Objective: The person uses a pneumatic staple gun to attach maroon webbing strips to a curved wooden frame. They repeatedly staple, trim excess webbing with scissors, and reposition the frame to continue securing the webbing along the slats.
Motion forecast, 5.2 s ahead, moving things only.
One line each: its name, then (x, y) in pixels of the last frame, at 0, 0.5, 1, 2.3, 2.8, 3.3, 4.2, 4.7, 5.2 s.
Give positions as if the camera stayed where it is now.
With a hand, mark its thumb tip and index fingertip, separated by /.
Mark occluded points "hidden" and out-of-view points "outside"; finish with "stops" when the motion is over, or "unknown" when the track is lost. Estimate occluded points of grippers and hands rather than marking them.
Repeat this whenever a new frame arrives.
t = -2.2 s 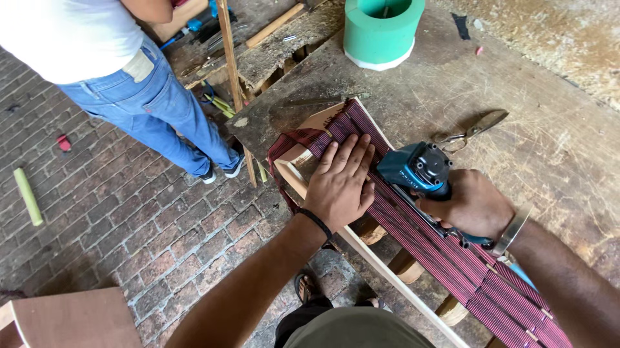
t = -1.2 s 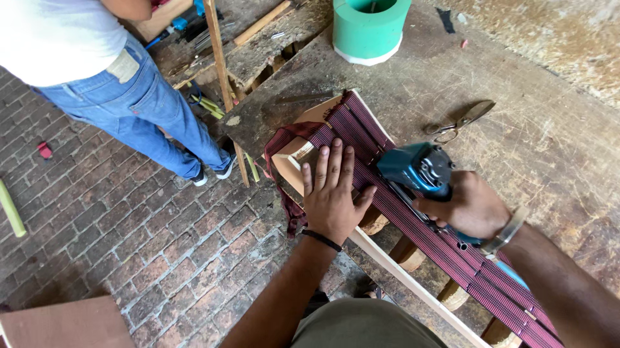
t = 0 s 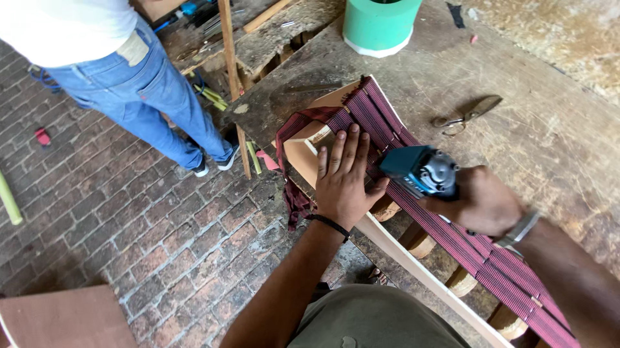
blue pneumatic staple gun: (424, 176) (488, 225) (496, 207) (483, 151) (480, 157) (470, 171) (465, 183) (459, 192) (461, 197)
curved wooden frame with maroon webbing: (417, 222) (428, 222) (439, 218) (449, 213) (444, 211) (452, 223) (452, 229) (450, 234) (448, 235)
left hand: (385, 178)/(363, 134) (387, 178)/(383, 148) (382, 174)/(376, 142) (428, 178)/(422, 152) (427, 179)/(419, 152) (431, 180)/(421, 150) (423, 194)/(416, 158) (429, 205)/(415, 158) (423, 205)/(398, 159)
right hand: (426, 200)/(435, 197) (477, 253)/(492, 256) (489, 232)/(496, 231) (481, 167)/(474, 172) (476, 178)/(482, 184) (471, 189)/(487, 200) (472, 204)/(475, 202) (460, 213)/(471, 212) (464, 219)/(473, 222)

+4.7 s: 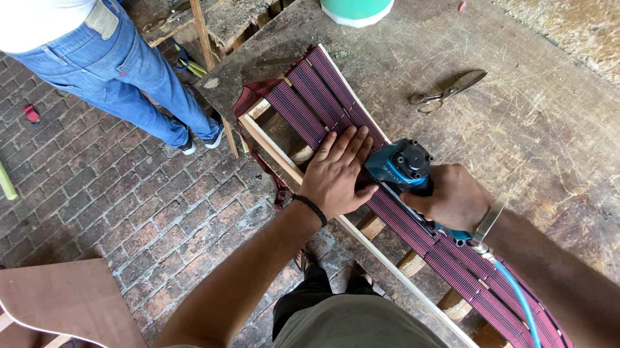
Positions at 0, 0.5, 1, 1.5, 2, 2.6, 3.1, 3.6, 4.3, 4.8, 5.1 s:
blue pneumatic staple gun: (405, 174) (404, 181) (391, 191) (389, 197) (524, 214) (494, 170) (489, 183) (470, 200) (447, 223) (443, 225) (430, 237)
curved wooden frame with maroon webbing: (392, 217) (392, 217) (391, 216) (385, 218) (404, 222) (395, 224) (397, 226) (405, 224) (396, 225) stops
left hand: (374, 187)/(364, 138) (371, 186)/(344, 139) (371, 194)/(344, 141) (367, 195)/(337, 151) (401, 209)/(399, 172) (410, 197)/(403, 168) (411, 201)/(404, 171) (406, 212)/(401, 169) (387, 208)/(395, 177) (385, 207)/(395, 178) (382, 212)/(394, 178)
right hand: (403, 196)/(416, 196) (406, 203)/(416, 206) (401, 210)/(409, 207) (397, 218)/(412, 214) (493, 235)/(510, 238) (463, 189)/(458, 193) (455, 208)/(463, 210) (456, 220)/(468, 222) (441, 245)/(453, 240) (438, 247)/(454, 247) (431, 261)/(446, 256)

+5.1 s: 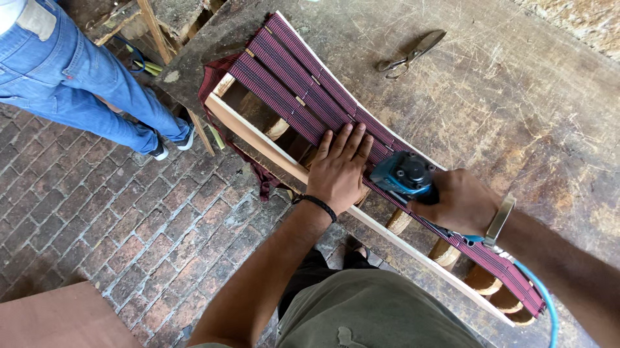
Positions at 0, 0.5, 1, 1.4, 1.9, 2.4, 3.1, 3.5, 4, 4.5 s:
blue pneumatic staple gun: (407, 181) (458, 185) (499, 175) (466, 176) (476, 182) stops
curved wooden frame with maroon webbing: (376, 184) (380, 179) (390, 180) (383, 180) (349, 178) stops
large metal scissors: (412, 54) (412, 54) (412, 54) (412, 54) (412, 54) (419, 52) (413, 84) (256, 182) (199, 134) (207, 164)
long maroon webbing strip: (250, 162) (250, 162) (250, 162) (250, 162) (250, 162) (250, 162) (200, 90) (202, 116) (203, 112) (184, 111)
left hand: (361, 171)/(368, 136) (361, 168)/(366, 137) (407, 186)/(403, 151) (410, 185)/(408, 149) (384, 141)/(385, 124) (271, 71)/(271, 41) (250, 74)/(267, 57) (241, 80)/(250, 63) (243, 75)/(245, 69) (210, 77)/(212, 73)
right hand: (412, 207)/(426, 202) (454, 214)/(471, 215) (504, 199)/(500, 167) (463, 196)/(460, 174) (389, 94)/(391, 80) (373, 68)/(395, 63) (407, 106)/(404, 110) (258, 229)/(240, 238) (202, 157)/(181, 179) (202, 195)/(185, 225)

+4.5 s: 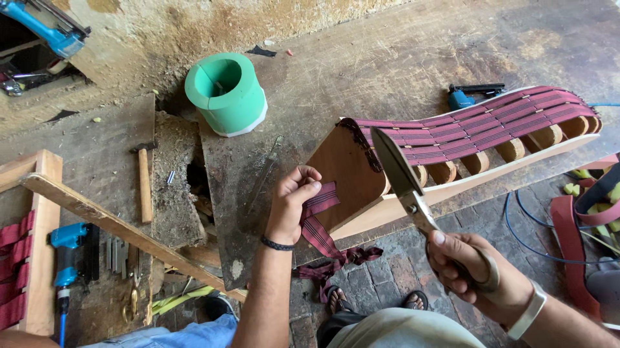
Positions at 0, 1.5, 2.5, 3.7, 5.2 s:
blue pneumatic staple gun: (471, 96) (471, 96) (471, 96) (578, 92) (601, 150)
large metal scissors: (418, 208) (359, 110) stops
long maroon webbing strip: (315, 232) (395, 218) (515, 161) (509, 164) (487, 169)
left hand: (318, 184)/(317, 180) (447, 157)/(439, 159) (597, 107)/(586, 110) (571, 118)/(564, 122) (554, 132)/(548, 137)
right hand: (435, 232)/(451, 267) (399, 126)/(384, 126) (579, 95)/(567, 99) (584, 109)/(576, 101) (610, 160)/(582, 143)

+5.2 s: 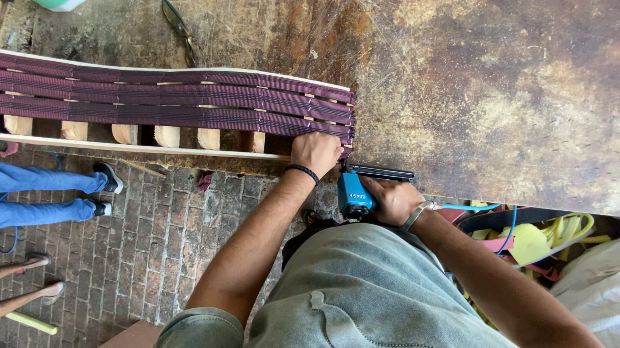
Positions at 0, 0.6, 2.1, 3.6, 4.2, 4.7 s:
blue pneumatic staple gun: (363, 191) (375, 178) (336, 127) (149, 68) (171, 89) (201, 91)
long maroon webbing strip: (344, 152) (345, 153) (324, 169) (114, 140) (68, 120) (29, 121)
left hand: (341, 148)/(334, 150) (341, 147)/(332, 150) (322, 180)/(314, 174) (29, 118)/(25, 136) outside outside
right hand: (373, 206)/(362, 175) (390, 195)/(376, 162) (347, 147)/(341, 117) (156, 81)/(130, 46) (175, 119)/(141, 74) (202, 111)/(170, 74)

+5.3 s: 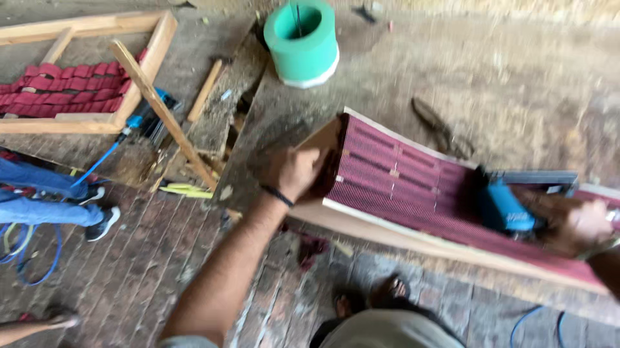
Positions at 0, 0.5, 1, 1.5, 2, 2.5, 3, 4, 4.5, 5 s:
blue pneumatic staple gun: (513, 203) (487, 209) (449, 217) (373, 197) (338, 212) (345, 228) (456, 280) (461, 171) (483, 192) (521, 205)
curved wooden frame with maroon webbing: (480, 203) (480, 203) (480, 203) (480, 203) (480, 203) (480, 203) (480, 203) (486, 213) (478, 232) (465, 236)
long maroon webbing strip: (426, 217) (400, 202) (370, 209) (355, 211) (287, 202) (290, 202) (383, 228) (406, 228) stops
left hand: (327, 148)/(313, 161) (331, 144)/(319, 167) (348, 162)/(331, 178) (358, 171)/(344, 184) (363, 173)/(351, 186) (362, 174)/(352, 186) (356, 171)/(348, 183) (324, 155)/(321, 174) (305, 160)/(301, 173) (352, 122)/(350, 132)

